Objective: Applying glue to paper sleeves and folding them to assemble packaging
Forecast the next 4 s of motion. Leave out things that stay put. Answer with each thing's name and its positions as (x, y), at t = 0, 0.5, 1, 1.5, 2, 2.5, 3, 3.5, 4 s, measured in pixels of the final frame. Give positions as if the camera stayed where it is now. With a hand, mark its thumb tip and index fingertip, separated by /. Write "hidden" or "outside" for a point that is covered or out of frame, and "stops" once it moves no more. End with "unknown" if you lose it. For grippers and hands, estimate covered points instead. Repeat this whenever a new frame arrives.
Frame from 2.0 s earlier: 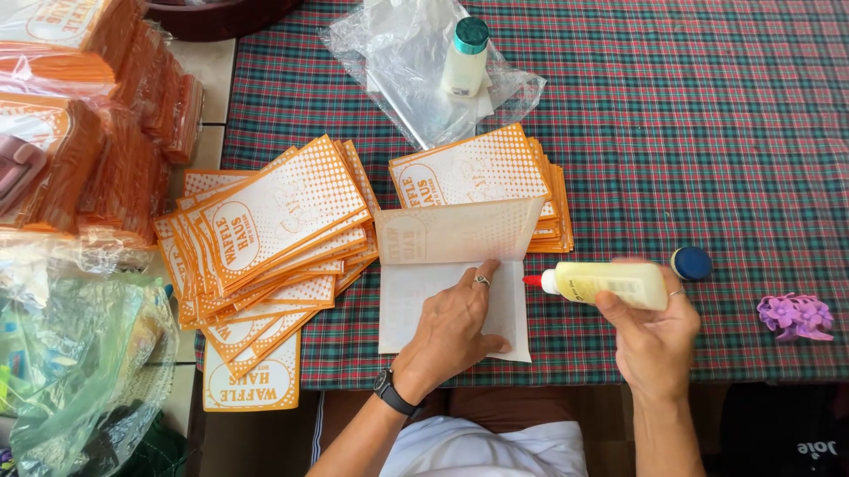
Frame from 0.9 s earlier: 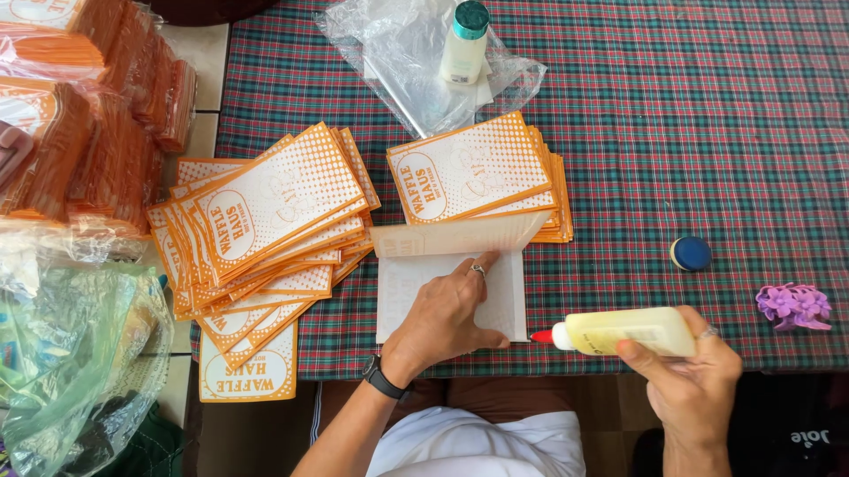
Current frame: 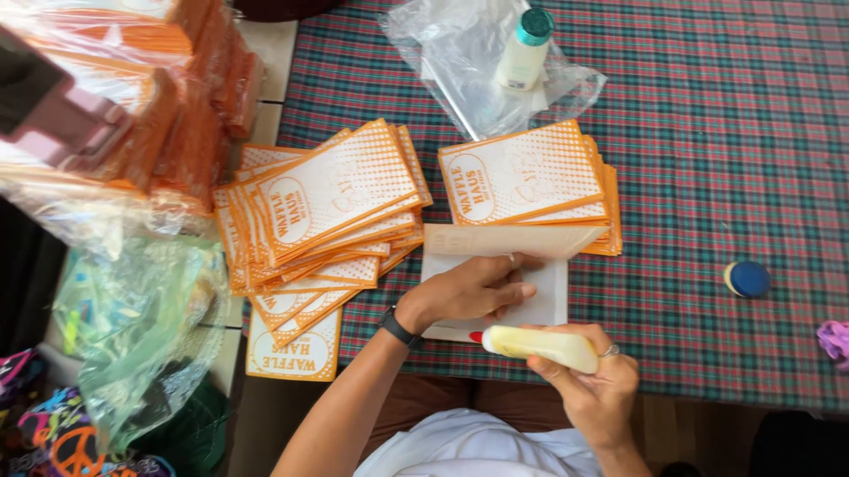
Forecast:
glue bottle with red nozzle: (541, 347) (592, 328) (661, 294) stops
orange and white paper sleeve: (496, 276) (495, 285) (496, 295) stops
left hand: (530, 289)/(544, 271) (533, 294)/(544, 291) (468, 357)/(467, 348) (446, 344)/(460, 332) (447, 343)/(457, 332) (452, 353)/(457, 337) (476, 340)/(446, 344) (500, 289)/(500, 254) (482, 317)/(425, 250)
right hand: (530, 355)/(547, 337) (606, 340)/(638, 292) (664, 297)/(670, 296) (560, 348)/(554, 334) (558, 348)/(555, 338) (560, 339)/(557, 325) (564, 348)/(557, 269) (565, 351)/(555, 271) (564, 354)/(558, 265)

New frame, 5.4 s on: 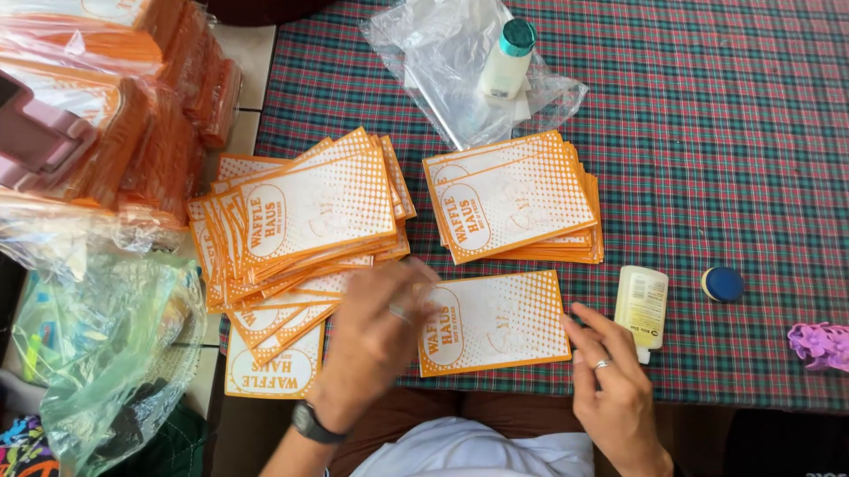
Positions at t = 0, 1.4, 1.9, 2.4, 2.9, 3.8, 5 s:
glue bottle with red nozzle: (641, 310) (647, 312) (635, 308) (633, 308) (633, 308) (630, 312) (621, 315)
orange and white paper sleeve: (494, 323) (481, 292) (483, 291) (483, 295) (482, 297) (484, 304) (481, 278)
left hand: (434, 303)/(431, 287) (529, 324)/(528, 269) (532, 324)/(531, 265) (545, 343)/(530, 269) (535, 372)/(531, 271) (524, 342)/(527, 275) (523, 386)/(516, 268)
right hand: (581, 349)/(563, 317) (657, 310)/(661, 287) (635, 310)/(648, 292) (550, 364)/(550, 364) (551, 359)/(555, 339) (629, 317)/(657, 279) (614, 329)/(635, 312)

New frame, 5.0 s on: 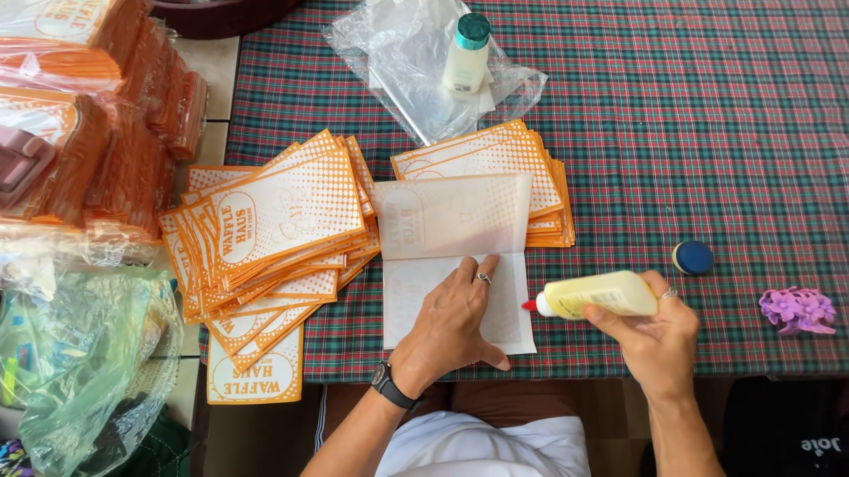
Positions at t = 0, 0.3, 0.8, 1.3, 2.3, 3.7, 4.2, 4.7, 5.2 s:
glue bottle with red nozzle: (596, 295) (607, 332) (607, 329) (501, 338) (612, 294) (605, 289) stops
orange and white paper sleeve: (456, 270) (457, 269) (457, 285) (451, 268) (458, 301) (454, 303) stops
left hand: (506, 373)/(491, 258) (507, 359)/(496, 258) (497, 340)/(494, 260) (485, 280)/(493, 269) (488, 396)/(479, 395) (413, 363)/(417, 347) (441, 340)/(415, 348) (459, 295)/(457, 260) (396, 295)/(375, 261)
right hand: (590, 310)/(610, 292) (602, 347)/(617, 334) (599, 342)/(620, 325) (497, 347)/(516, 330) (626, 291)/(656, 265) (521, 343)/(516, 331) (523, 347)/(514, 272) (526, 348)/(513, 274) (535, 365)/(519, 280)

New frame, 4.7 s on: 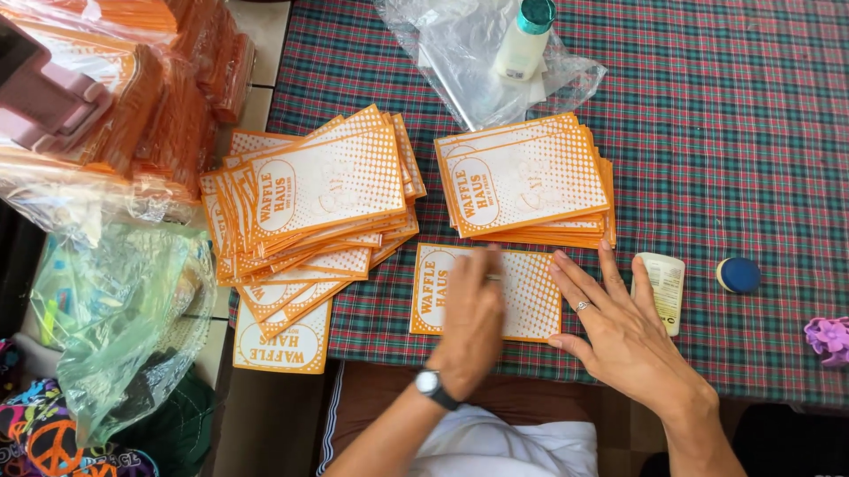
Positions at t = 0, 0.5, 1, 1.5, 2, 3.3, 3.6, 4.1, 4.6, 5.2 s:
glue bottle with red nozzle: (661, 294) (661, 294) (661, 294) (661, 294) (661, 294) (661, 294) (661, 294) (661, 294) (661, 294) (674, 282)
orange and white paper sleeve: (487, 293) (487, 293) (523, 202) (517, 169) stops
orange and white paper sleeve: (329, 182) (329, 182) (472, 359) (498, 300) (503, 298) (496, 282) (495, 285) (496, 285) (494, 285) (491, 289)
left hand: (492, 284)/(494, 249) (431, 278)/(414, 240) (477, 369)/(504, 334) (407, 241)/(360, 176) (475, 285)/(471, 283) (531, 299)/(529, 304) (543, 330)/(537, 297) (541, 344)/(522, 311) (540, 345)/(528, 304) (540, 329)/(533, 258)
right hand: (555, 345)/(552, 269) (565, 362)/(559, 275) (570, 235)/(540, 206) (520, 353)/(535, 298) (618, 324)/(595, 321) (565, 336)/(565, 317) (562, 347)/(562, 344) (563, 343)/(573, 319) (557, 367)/(573, 317) (666, 293)/(685, 274)

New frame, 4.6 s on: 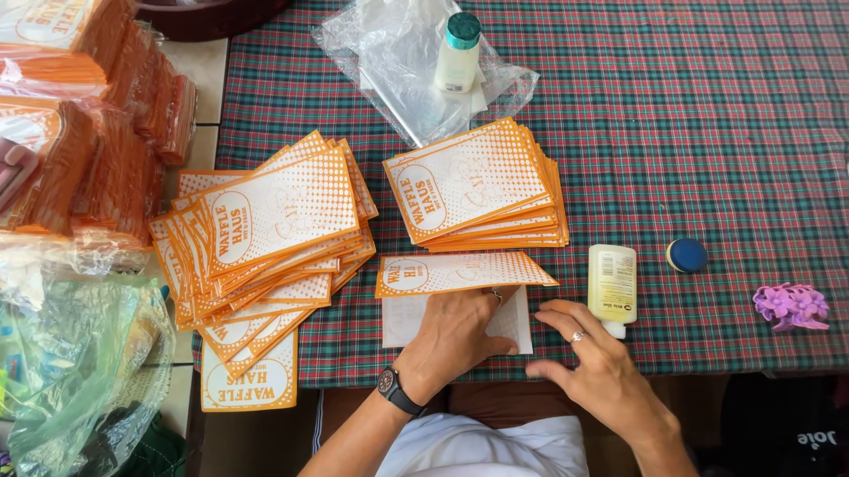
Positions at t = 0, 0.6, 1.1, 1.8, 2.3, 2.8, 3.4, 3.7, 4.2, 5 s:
glue bottle with red nozzle: (612, 289) (614, 275) (586, 280) (595, 335) (613, 339) (539, 342) (473, 336) (649, 302) (624, 292) (624, 292)
left hand: (511, 349)/(495, 310) (509, 332)/(494, 264) (508, 359)/(496, 252) (503, 365)/(476, 306) (504, 337)/(479, 295) (488, 310)/(499, 273) (484, 279)/(473, 301) (501, 384)/(499, 380) (411, 347)/(420, 335) (410, 351)/(417, 339)
right hand: (527, 369)/(536, 318) (618, 284)/(634, 263) (583, 287)/(609, 270) (592, 345)/(610, 321) (610, 348)/(630, 327) (539, 348)/(556, 326) (481, 351)/(491, 317) (668, 295)/(682, 286) (528, 345)/(525, 335) (518, 343)/(513, 341)

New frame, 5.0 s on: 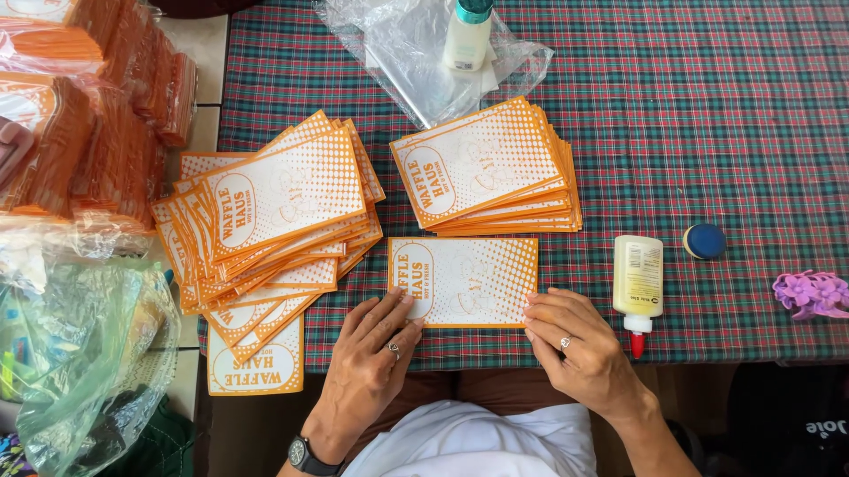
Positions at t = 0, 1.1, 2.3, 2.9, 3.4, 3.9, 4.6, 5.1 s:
orange and white paper sleeve: (463, 282) (461, 283) (461, 285) (480, 187) (473, 161) stops
orange and white paper sleeve: (288, 189) (288, 189) (288, 189) (450, 361) (463, 299) (473, 296) (468, 288) (457, 288)
left hand: (417, 334)/(423, 322) (420, 328)/(419, 329) (395, 269)/(383, 241) (448, 377)/(457, 352) (359, 243)/(325, 203) (447, 284)/(444, 277) (433, 309)/(426, 243) (504, 294)/(497, 252)
right hand: (527, 328)/(522, 325) (531, 329)/(523, 252) (539, 348)/(529, 249) (541, 218)/(517, 197) (540, 330)/(521, 299) (586, 307)/(561, 301) (535, 307)/(493, 284) (626, 288)/(687, 256)

